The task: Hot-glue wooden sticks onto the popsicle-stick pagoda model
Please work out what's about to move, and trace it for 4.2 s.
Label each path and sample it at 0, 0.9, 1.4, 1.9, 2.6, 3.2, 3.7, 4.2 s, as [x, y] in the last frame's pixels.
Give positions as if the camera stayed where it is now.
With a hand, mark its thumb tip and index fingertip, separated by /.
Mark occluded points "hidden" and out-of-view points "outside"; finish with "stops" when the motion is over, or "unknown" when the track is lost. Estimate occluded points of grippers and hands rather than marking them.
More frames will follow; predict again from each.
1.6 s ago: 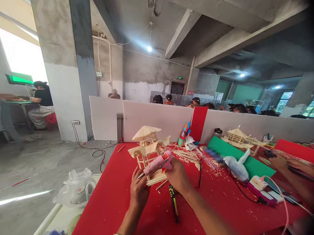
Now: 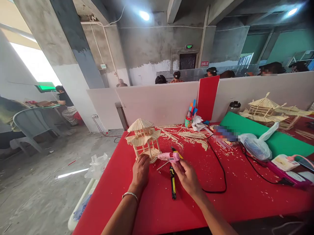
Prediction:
wooden stick pagoda model: [144, 140] [145, 140] [148, 143] stops
pink hot glue gun: [170, 157] [181, 160] [173, 168] [163, 170] [160, 172] [147, 175] [180, 165] [213, 158]
left hand: [148, 161]/[152, 160] [150, 162]/[155, 160] [150, 168]/[156, 167] [142, 161]/[143, 163] [144, 164]/[147, 162] [134, 156]/[136, 162] [137, 158]/[139, 158] [141, 161]/[143, 159]
right hand: [175, 163]/[172, 159] [183, 166]/[183, 163] [174, 174]/[173, 167] [164, 174]/[163, 166] [163, 176]/[161, 168] [153, 176]/[149, 171] [184, 172]/[184, 167] [211, 165]/[212, 167]

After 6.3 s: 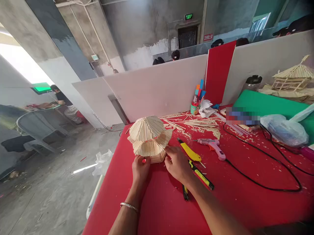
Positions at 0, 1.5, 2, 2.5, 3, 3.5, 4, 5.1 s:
wooden stick pagoda model: [150, 138] [153, 138] [157, 137] [152, 136] [151, 135] [153, 136] [152, 137] [152, 139]
left hand: [148, 157]/[149, 162] [152, 157]/[154, 158] [156, 157]/[160, 160] [153, 155]/[156, 157] [153, 156]/[155, 156] [152, 158]/[155, 158] [145, 156]/[145, 156] [148, 154]/[147, 153]
right hand: [169, 157]/[162, 150] [162, 162]/[159, 152] [166, 159]/[167, 149] [163, 157]/[161, 147] [163, 156]/[161, 147] [164, 152]/[160, 150] [164, 151]/[161, 149] [167, 151]/[164, 148]

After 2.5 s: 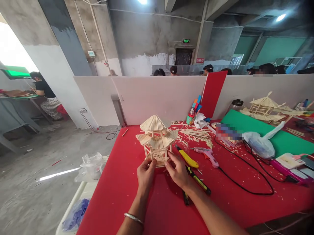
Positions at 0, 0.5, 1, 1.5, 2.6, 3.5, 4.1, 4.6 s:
left hand: [156, 159]/[157, 162] [156, 160]/[156, 161] [155, 163]/[156, 162] [147, 159]/[145, 160] [151, 158]/[148, 158] [150, 159]/[142, 154] [144, 159]/[140, 157] [145, 159]/[141, 158]

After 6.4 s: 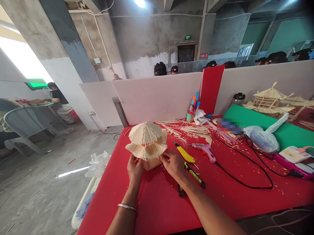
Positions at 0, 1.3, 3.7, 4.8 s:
left hand: [142, 158]/[140, 152] [133, 157]/[132, 154] [131, 157]/[131, 156] unknown
right hand: [162, 155]/[162, 158] [163, 160]/[159, 158] [162, 160]/[160, 149] [161, 161]/[159, 163]

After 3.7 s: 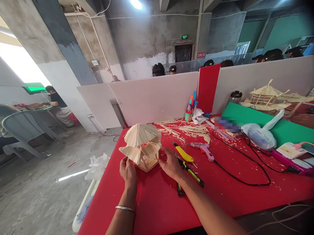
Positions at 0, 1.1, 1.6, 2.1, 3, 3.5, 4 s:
wooden stick pagoda model: [142, 146] [149, 146] [148, 145] [149, 145] [150, 146] hidden hidden
handful of wooden sticks: hidden hidden hidden hidden [170, 129] [171, 135] [172, 145]
right hand: [161, 160]/[158, 150] [160, 162]/[158, 164] [162, 161]/[160, 163] [177, 144]/[175, 145] [168, 130]/[171, 127] unknown

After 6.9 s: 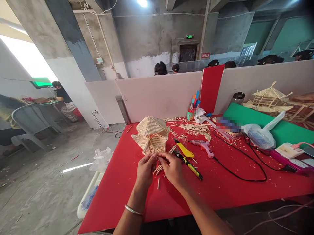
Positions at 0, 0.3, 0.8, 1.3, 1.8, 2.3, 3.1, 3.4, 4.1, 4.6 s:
yellow and black cutting pliers: [186, 164] [186, 164] [186, 164] [186, 164] [186, 164] [186, 164] [186, 164] [186, 164] [179, 162] [182, 159]
single wooden stick: [155, 154] [158, 152] [157, 151] [153, 150] [151, 150] [151, 149] [151, 150] [151, 150] [159, 160] [168, 157]
left hand: [157, 154]/[157, 157] [161, 157]/[162, 154] [157, 151]/[158, 158] [155, 148]/[152, 153] [155, 147]/[151, 150] [153, 146]/[151, 147] [152, 147]/[150, 148] [152, 147]/[150, 149] [164, 158]/[160, 158] [173, 160]/[169, 160]
right hand: [160, 157]/[156, 156] [161, 154]/[159, 154] [160, 154]/[158, 154] [156, 154]/[153, 152] [160, 157]/[156, 156] [161, 157]/[156, 156] [159, 158]/[155, 158] [159, 159]/[155, 159] [174, 170]/[181, 157] [185, 170]/[185, 161]

